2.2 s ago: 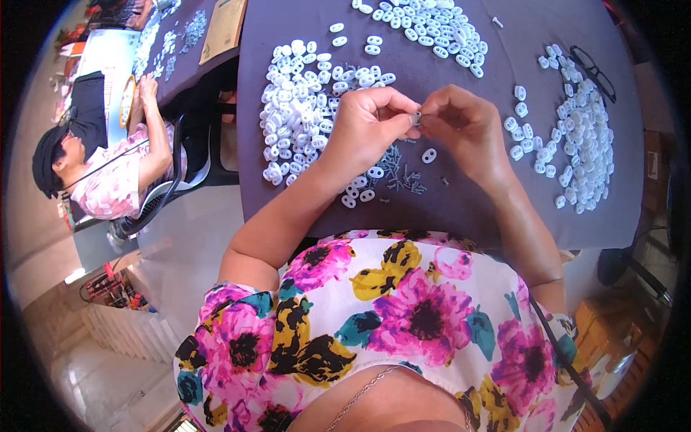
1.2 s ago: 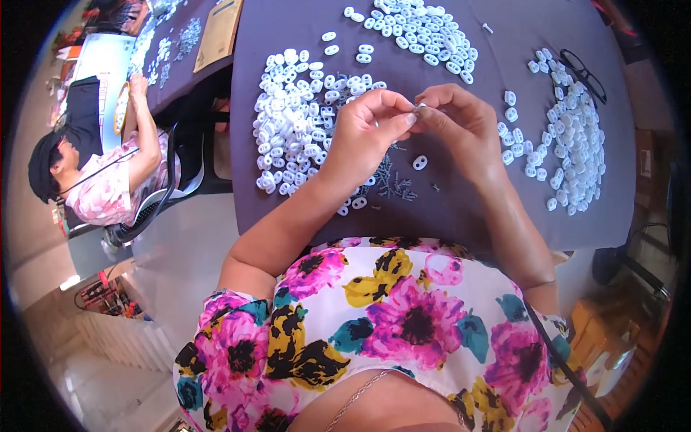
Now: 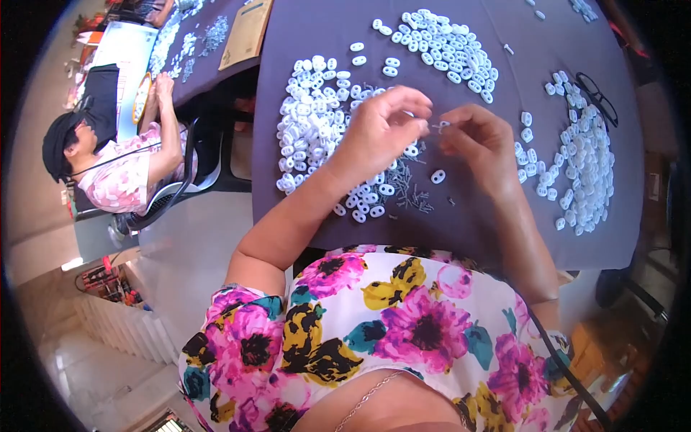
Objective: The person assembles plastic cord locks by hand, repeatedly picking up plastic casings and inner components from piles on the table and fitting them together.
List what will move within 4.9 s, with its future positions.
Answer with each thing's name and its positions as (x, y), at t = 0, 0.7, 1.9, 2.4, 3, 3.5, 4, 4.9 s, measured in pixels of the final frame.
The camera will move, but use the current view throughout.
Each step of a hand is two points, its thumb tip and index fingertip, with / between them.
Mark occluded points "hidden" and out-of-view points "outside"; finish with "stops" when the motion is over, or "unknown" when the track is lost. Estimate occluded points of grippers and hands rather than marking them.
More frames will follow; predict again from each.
small metal spring: (436, 126) (446, 116) (439, 122) (438, 125) hidden hidden hidden hidden
white oval cord lock casing: (360, 60) (362, 60) (432, 120) (432, 122) (435, 127) (437, 132) (430, 145) (431, 159)
left hand: (419, 121)/(423, 104) (361, 65)/(356, 55) (432, 135)/(436, 112) (432, 139)/(436, 111) (433, 144)/(437, 119) (434, 146)/(443, 119) (425, 148)/(433, 115) (428, 157)/(438, 139)
right hand: (449, 129)/(445, 123) (456, 122)/(455, 116) (453, 125)/(448, 118) (449, 127)/(445, 121) (447, 131)/(445, 124) (445, 134)/(444, 130) (433, 161)/(425, 134) (421, 168)/(427, 154)

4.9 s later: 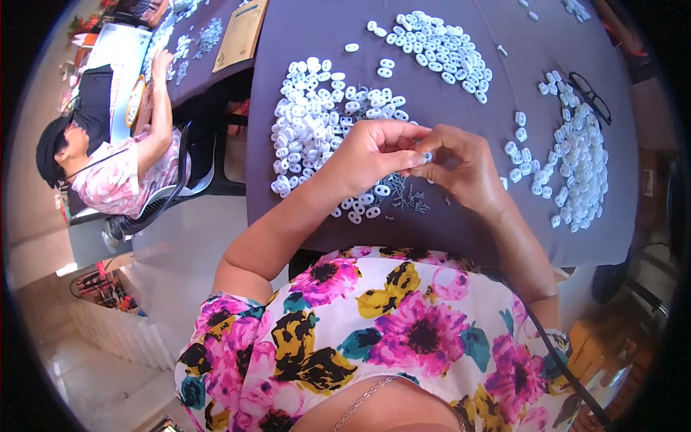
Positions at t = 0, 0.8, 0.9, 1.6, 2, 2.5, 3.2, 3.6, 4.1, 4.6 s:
white oval cord lock casing: (425, 157) (544, 145) (554, 148) hidden hidden hidden hidden hidden hidden hidden
white oval cord lock casing: (352, 48) (354, 55) (352, 56) (356, 56) (356, 58) (361, 56) (359, 58) (351, 55) (333, 95) (326, 109)
bunch of assembled white cord locks: (523, 159) (523, 159) (523, 159) (532, 157) (570, 138) hidden hidden hidden hidden hidden
pile of white oval casings: (443, 50) (443, 50) (443, 50) (443, 50) (443, 50) (435, 45) (407, 45) stops
left hand: (422, 155)/(432, 138) (353, 57)/(353, 49) (353, 59)/(349, 51) (356, 57)/(357, 53) (356, 58)/(357, 52) (360, 57)/(360, 51) (360, 58)/(360, 52) (354, 59)/(357, 52) (331, 98)/(336, 86) (326, 114)/(333, 99)
right hand: (415, 168)/(421, 153) (545, 157)/(544, 139) (554, 158)/(554, 139) (501, 180)/(498, 155) (545, 119)/(545, 107) (461, 81)/(458, 45) (491, 51)/(489, 42) (501, 68)/(499, 60) (373, 82)/(375, 80) (368, 86)/(369, 81)

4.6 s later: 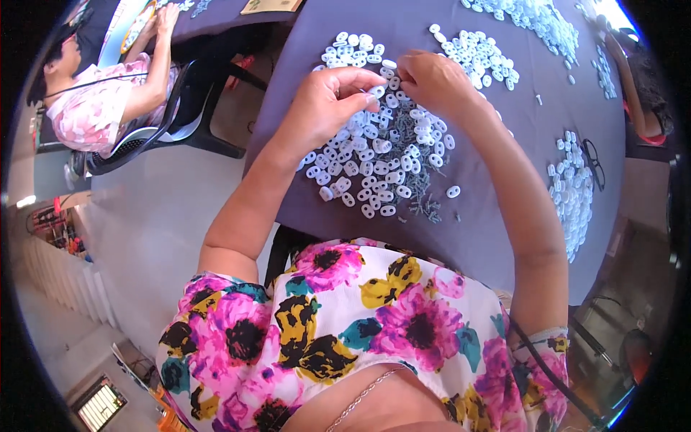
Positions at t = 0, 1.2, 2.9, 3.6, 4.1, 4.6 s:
white oval cord lock casing: (376, 93) (432, 179) (404, 165) (377, 52) hidden hidden
left hand: (371, 97)/(382, 85) (430, 176)/(441, 175) (400, 166)/(408, 160) (372, 53)/(374, 43) (347, 56)/(344, 43) (359, 34)/(355, 25)
right hand: (411, 83)/(412, 79) (471, 174)/(472, 166) (477, 168)/(475, 157) stops

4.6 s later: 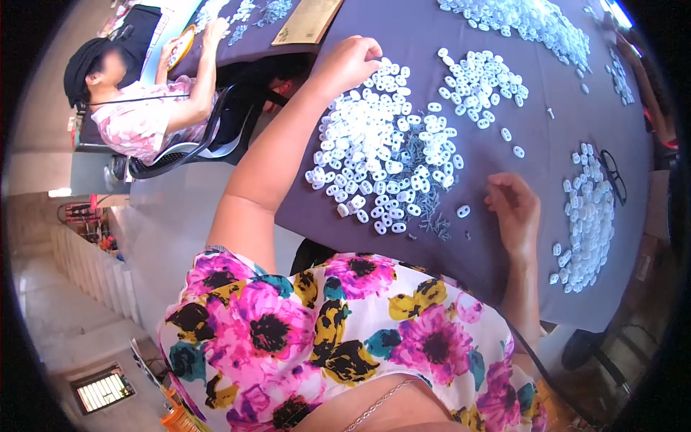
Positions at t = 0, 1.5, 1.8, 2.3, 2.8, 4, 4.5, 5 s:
pile of white oval casings: (482, 83) (482, 83) (482, 83) (483, 84) (482, 81) (413, 98) (422, 87) (387, 69)
left hand: (379, 64)/(375, 55) (366, 73)/(365, 64) (363, 97)/(358, 89) (456, 111)/(462, 88) (490, 51)/(491, 31) (453, 70)/(456, 42) (480, 75)/(489, 59) (403, 70)/(407, 62)
right hand: (494, 188)/(492, 181) (493, 189)/(492, 181) (494, 196)/(493, 189) (520, 163)/(531, 132) (465, 95)/(472, 72) (442, 129)/(442, 109) (466, 120)/(476, 87) (414, 99)/(417, 73)

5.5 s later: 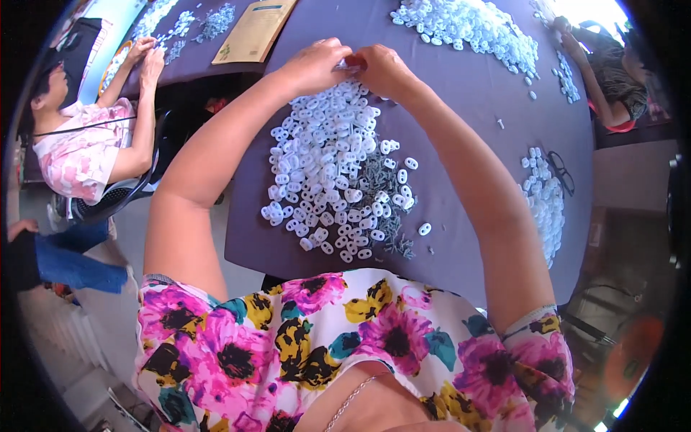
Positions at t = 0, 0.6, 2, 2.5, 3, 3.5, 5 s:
pile of white oval casings: (340, 95) (323, 97) stops
white cord lock plunger: hidden hidden hidden hidden (383, 135) (441, 194) hidden
left hand: (349, 73)/(350, 57) (351, 78)/(354, 69) (372, 130)/(376, 115) (377, 137)/(382, 124) (348, 127)/(346, 112) (366, 133)/(367, 119) (361, 115)/(357, 109)
right hand: (355, 69)/(352, 63) (369, 89)/(364, 72) (389, 136)/(392, 129) (405, 126)/(402, 118) (389, 133)/(391, 124) (448, 199)/(453, 194) (443, 202)/(446, 188)

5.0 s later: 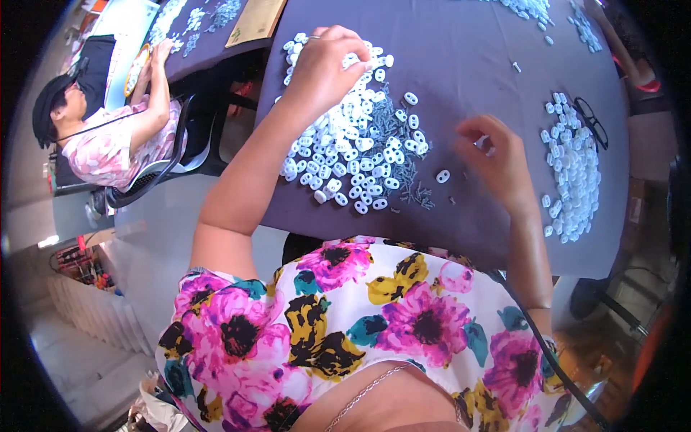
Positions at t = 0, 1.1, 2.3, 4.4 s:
white cord lock plunger: (484, 144) (487, 158) (473, 164) (461, 163)
white oval cord lock casing: (352, 60) (421, 145) hidden hidden
left hand: (366, 67)/(362, 61) (415, 150)/(419, 141) (453, 152)/(451, 149) (453, 163)/(461, 151)
right hand: (462, 147)/(464, 131) (488, 160)/(485, 158) (479, 167)/(474, 158) (464, 168)/(462, 162)

